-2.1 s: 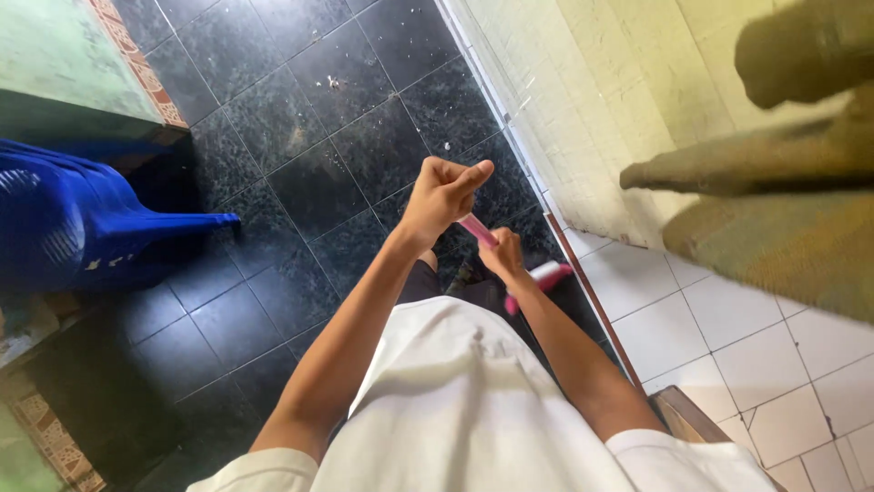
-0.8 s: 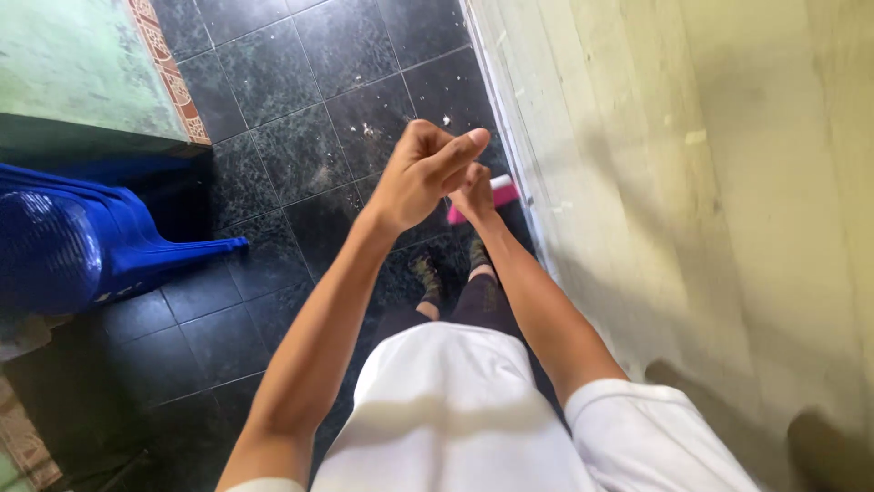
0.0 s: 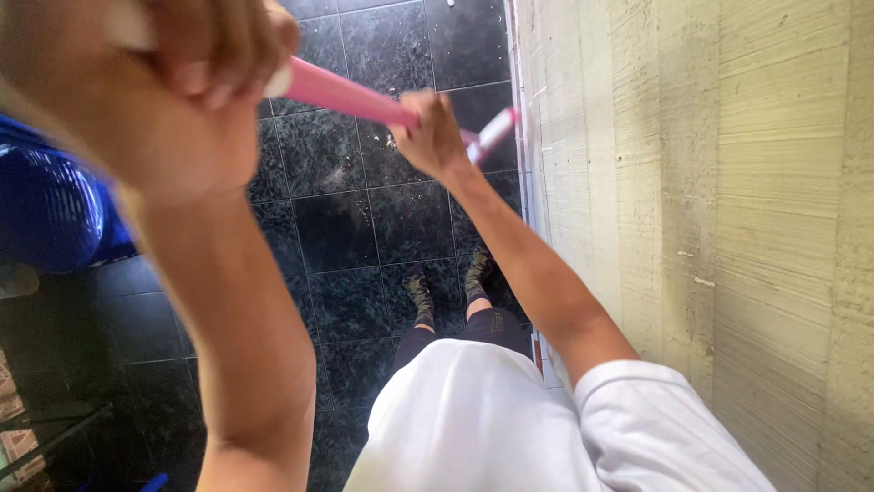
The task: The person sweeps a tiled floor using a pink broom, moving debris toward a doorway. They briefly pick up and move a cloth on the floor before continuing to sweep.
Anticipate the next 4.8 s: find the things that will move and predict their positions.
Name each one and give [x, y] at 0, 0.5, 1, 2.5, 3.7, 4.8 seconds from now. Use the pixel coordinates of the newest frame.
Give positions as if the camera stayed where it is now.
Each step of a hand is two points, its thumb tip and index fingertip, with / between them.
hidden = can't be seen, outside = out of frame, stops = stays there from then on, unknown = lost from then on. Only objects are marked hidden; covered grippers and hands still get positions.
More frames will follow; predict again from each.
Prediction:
pink broom: [399, 116] [444, 119] [390, 273] [485, 491] [409, 307] [422, 305]
left hand: outside/[202, 72] [439, 155]/[408, 195] [168, 251]/[142, 250] outside [313, 445]/[257, 457] [312, 288]/[294, 281]
right hand: [401, 113]/[408, 133] [438, 111]/[444, 119] [387, 244]/[396, 260] [479, 415]/[473, 431] [403, 257]/[408, 267] [430, 279]/[428, 291]

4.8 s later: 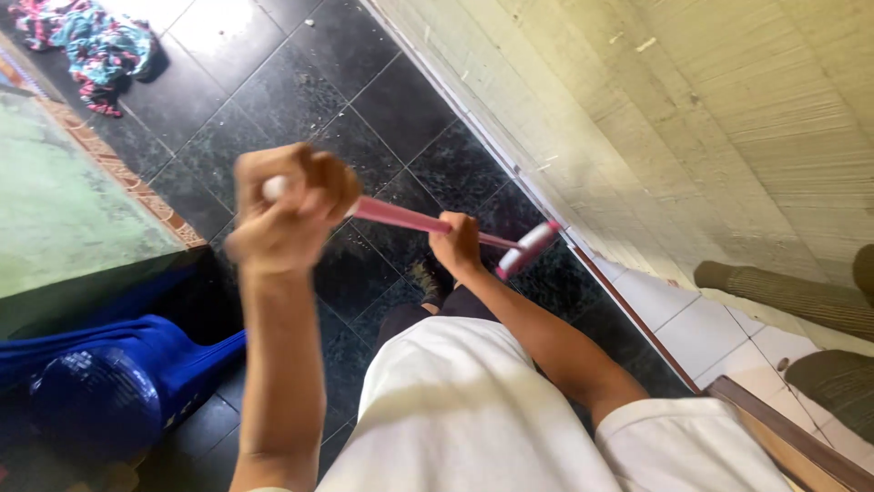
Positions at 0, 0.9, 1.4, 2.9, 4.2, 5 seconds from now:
pink broom: [437, 225] [320, 110] [467, 218] [426, 262] [329, 348] [284, 359]
left hand: [306, 195]/[295, 216] [183, 155]/[207, 129] [381, 171]/[377, 212] [446, 369]/[424, 378] [285, 471]/outside [199, 451]/[193, 450]
right hand: [439, 226]/[445, 237] [316, 121]/[327, 129] [452, 224]/[455, 234] [402, 215]/[415, 234] [331, 289]/[356, 297] [300, 315]/[310, 316]

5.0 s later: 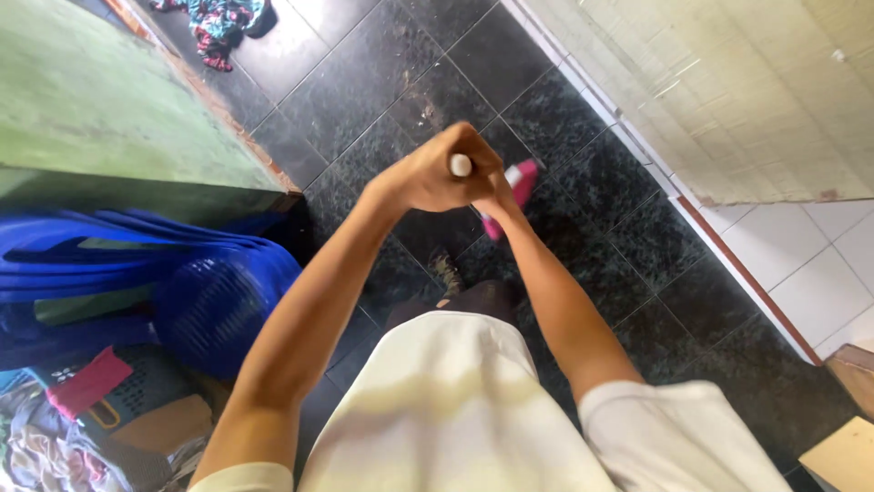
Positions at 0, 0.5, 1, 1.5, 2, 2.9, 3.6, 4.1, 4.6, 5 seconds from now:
pink broom: [494, 194] [435, 240] [514, 338] [434, 248] [413, 244] [347, 81] outside outside outside outside
left hand: [494, 198]/[485, 200] [416, 301]/[367, 310] [509, 354]/[476, 357] [472, 358]/[462, 357] [261, 178]/[309, 216] [290, 68]/[320, 105] outside outside outside outside
right hand: [467, 194]/[472, 200] [417, 222]/[434, 232] [502, 318]/[509, 326] [417, 234]/[424, 241] [415, 238]/[436, 247] [323, 101]/[323, 94] [422, 23]/[437, 20] outside outside outside

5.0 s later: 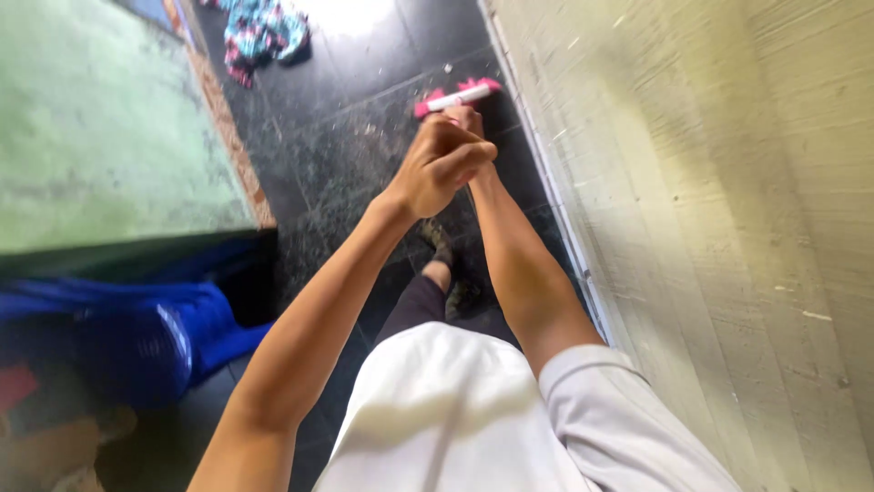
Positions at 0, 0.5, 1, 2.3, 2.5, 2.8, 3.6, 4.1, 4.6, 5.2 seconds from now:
pink broom: [455, 112] [488, 93] [489, 66] [397, 223] [409, 267] [422, 308] [271, 100] [260, 258] [264, 236] [181, 236]
left hand: [486, 135]/[474, 167] outside outside [402, 237]/[409, 233] [426, 251]/[413, 253] [429, 284]/[435, 294] [292, 96]/[307, 101] [271, 253]/[294, 254] [288, 218]/[268, 225] [221, 234]/[223, 225]
right hand: [433, 124]/[443, 121] [465, 120]/[485, 135] [471, 92]/[488, 106] [306, 130]/[347, 125] [347, 230]/[379, 222] [374, 309]/[401, 290] [234, 93]/[245, 93] [210, 246]/[205, 231] [217, 239]/[227, 241] [89, 209]/[88, 208]

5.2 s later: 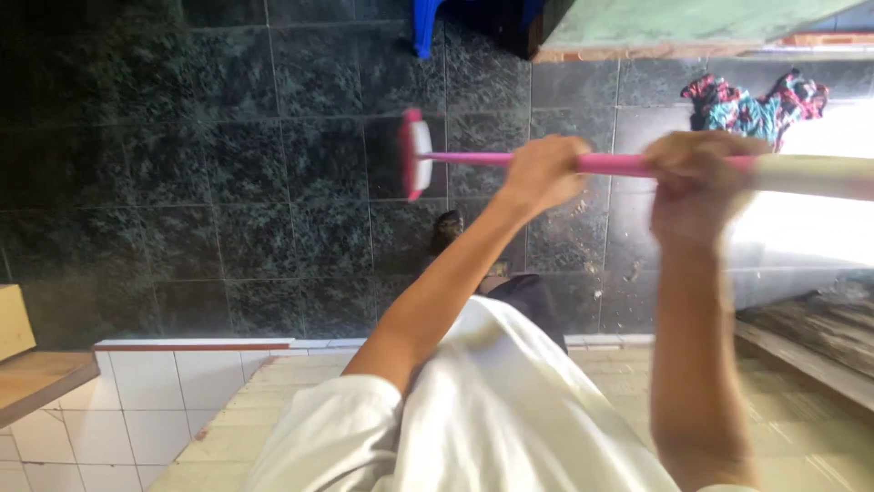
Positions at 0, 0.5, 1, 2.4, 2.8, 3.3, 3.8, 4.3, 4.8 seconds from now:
pink broom: [595, 164] [470, 145] [665, 190] [605, 195] [554, 200] [528, 171] [517, 139] [505, 101] [499, 19]
left hand: [571, 169]/[580, 172] [473, 140]/[468, 144] [655, 207]/[656, 196] [582, 193]/[588, 170] [483, 208]/[481, 204] [455, 205]/[452, 212] [454, 147]/[451, 144] [445, 103]/[437, 92] [434, 98]/[426, 82]
right hand: [687, 141]/[689, 161] [498, 152]/[508, 163] [747, 232]/[764, 248] [662, 247]/[661, 215] [557, 221]/[564, 205] [536, 187]/[540, 196] [520, 158]/[521, 161] [502, 107]/[504, 108] [501, 30]/[510, 32]

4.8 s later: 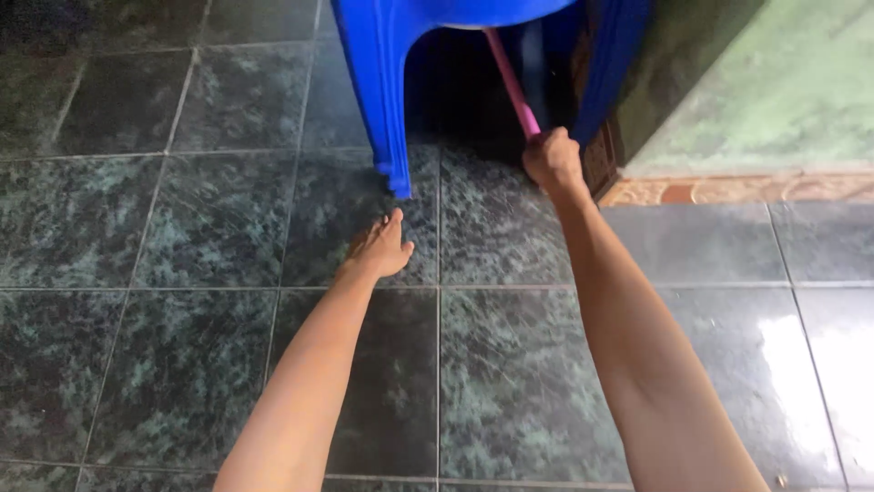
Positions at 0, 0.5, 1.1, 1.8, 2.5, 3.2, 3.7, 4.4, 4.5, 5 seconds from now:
pink broom: [531, 126] [560, 129] [661, 302] [615, 233] [604, 284] [583, 192] [616, 313] [587, 260] [586, 259] [614, 276]
left hand: [408, 243]/[397, 216] [411, 248]/[404, 231] [418, 257]/[407, 235] [384, 272]/[381, 251] [411, 299]/[404, 280] [410, 282]/[403, 263] [417, 301]/[411, 282] [405, 306]/[400, 289] [406, 300]/[400, 284] [427, 323]/[420, 309]
right hand: [534, 142]/[550, 146] [568, 139]/[573, 145] [734, 367]/[716, 334] [672, 264]/[667, 265] [629, 328]/[623, 314] [598, 214]/[602, 219] [663, 376]/[667, 371] [596, 283]/[603, 271] [594, 280]/[592, 268] [668, 337]/[655, 325]

